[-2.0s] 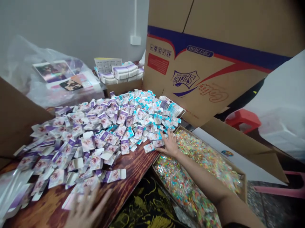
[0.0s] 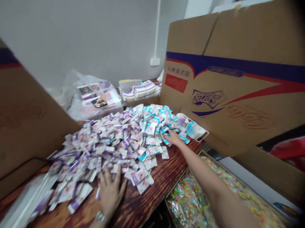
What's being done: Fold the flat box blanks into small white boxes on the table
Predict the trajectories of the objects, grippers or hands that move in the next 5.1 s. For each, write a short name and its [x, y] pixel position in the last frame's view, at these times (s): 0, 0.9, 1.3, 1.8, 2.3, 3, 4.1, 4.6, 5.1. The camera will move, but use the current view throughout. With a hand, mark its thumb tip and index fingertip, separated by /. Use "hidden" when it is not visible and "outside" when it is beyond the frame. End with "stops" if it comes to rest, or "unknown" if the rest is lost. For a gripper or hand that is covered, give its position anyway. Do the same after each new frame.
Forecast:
pile of small white, purple and blue boxes: [125, 142] [125, 143] [121, 144] [127, 142] [130, 137] [125, 140] [124, 147] stops
stack of clear plastic bags: [26, 203] [26, 203] [26, 203] [26, 203] [26, 203] [1, 225] outside outside outside
left hand: [125, 179]/[122, 166] [79, 211]/[65, 199] [104, 177]/[93, 167] [116, 174]/[109, 161] [96, 168]/[88, 162] [34, 223]/[8, 212] outside outside outside

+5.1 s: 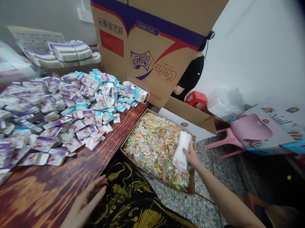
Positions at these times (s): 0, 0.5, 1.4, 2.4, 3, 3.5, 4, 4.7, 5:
stack of clear plastic bags: [183, 151] [185, 150] [161, 151] [104, 165] hidden hidden outside outside outside
left hand: [104, 189]/[105, 178] [116, 180]/[116, 170] [165, 158]/[161, 147] [97, 193]/[104, 169] unknown
right hand: [185, 147]/[190, 139] [191, 147]/[195, 138] [168, 149]/[171, 137] [107, 92]/[109, 94] unknown

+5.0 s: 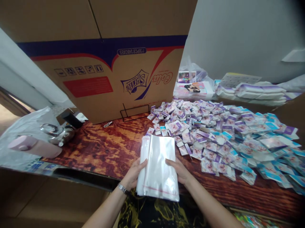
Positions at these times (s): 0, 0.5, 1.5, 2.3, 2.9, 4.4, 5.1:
stack of clear plastic bags: [159, 167] [161, 170] [189, 161] [174, 162] [171, 167] [170, 170] [169, 162]
stack of clear plastic bags: hidden hidden [149, 167] [142, 158] [142, 158] hidden [141, 168]
left hand: [149, 161]/[151, 158] [146, 159]/[147, 158] [145, 160]/[140, 150] [167, 160]/[168, 151] [163, 163]/[166, 154] unknown
right hand: [166, 161]/[162, 155] [170, 159]/[168, 153] [195, 153]/[193, 145] [179, 153]/[177, 138] [179, 162]/[174, 152] [174, 166]/[172, 157] [149, 169]/[147, 155]

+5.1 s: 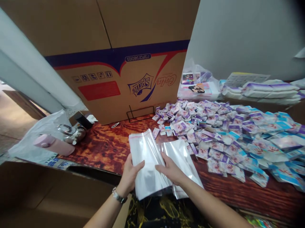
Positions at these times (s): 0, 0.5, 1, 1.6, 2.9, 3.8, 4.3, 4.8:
stack of clear plastic bags: [183, 163] [183, 163] [183, 163] [183, 163] [183, 163] [183, 163] [183, 163] [164, 154]
stack of clear plastic bags: [148, 163] [145, 159] [125, 161] [107, 180] [126, 168] [137, 139] [135, 117] [140, 118]
left hand: [145, 161]/[140, 152] [146, 157]/[144, 154] [126, 156]/[129, 156] [105, 175]/[107, 172] [133, 167]/[137, 157] [129, 148]/[131, 143] [128, 124]/[129, 120] [134, 123]/[135, 120]
right hand: [155, 166]/[153, 153] [158, 163]/[152, 149] [131, 173]/[126, 161] [132, 164]/[129, 162] [144, 156]/[138, 146] [143, 127]/[145, 127] [149, 129]/[152, 127] [155, 139]/[154, 137]

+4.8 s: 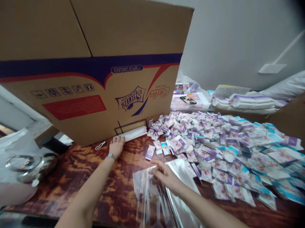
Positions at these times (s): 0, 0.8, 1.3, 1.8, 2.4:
stack of clear plastic bags: [167, 193] [172, 202] [177, 208] [186, 211] [195, 213]
left hand: [124, 141]/[125, 137] [150, 202]/[142, 193] [160, 203]/[153, 195] [161, 206]/[158, 197] [186, 199]/[186, 192]
right hand: [152, 167]/[150, 161] [194, 203]/[197, 184] [194, 200]/[189, 185] [199, 206]/[193, 189] [190, 212]/[188, 192]

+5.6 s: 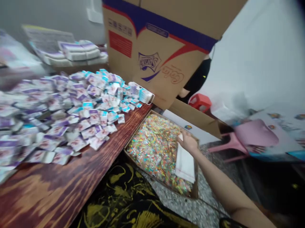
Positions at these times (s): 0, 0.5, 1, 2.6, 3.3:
right hand: [177, 137]/[181, 132] [179, 152]/[187, 144] [185, 152]/[184, 152] [195, 172]/[193, 159] [200, 162]/[197, 169]

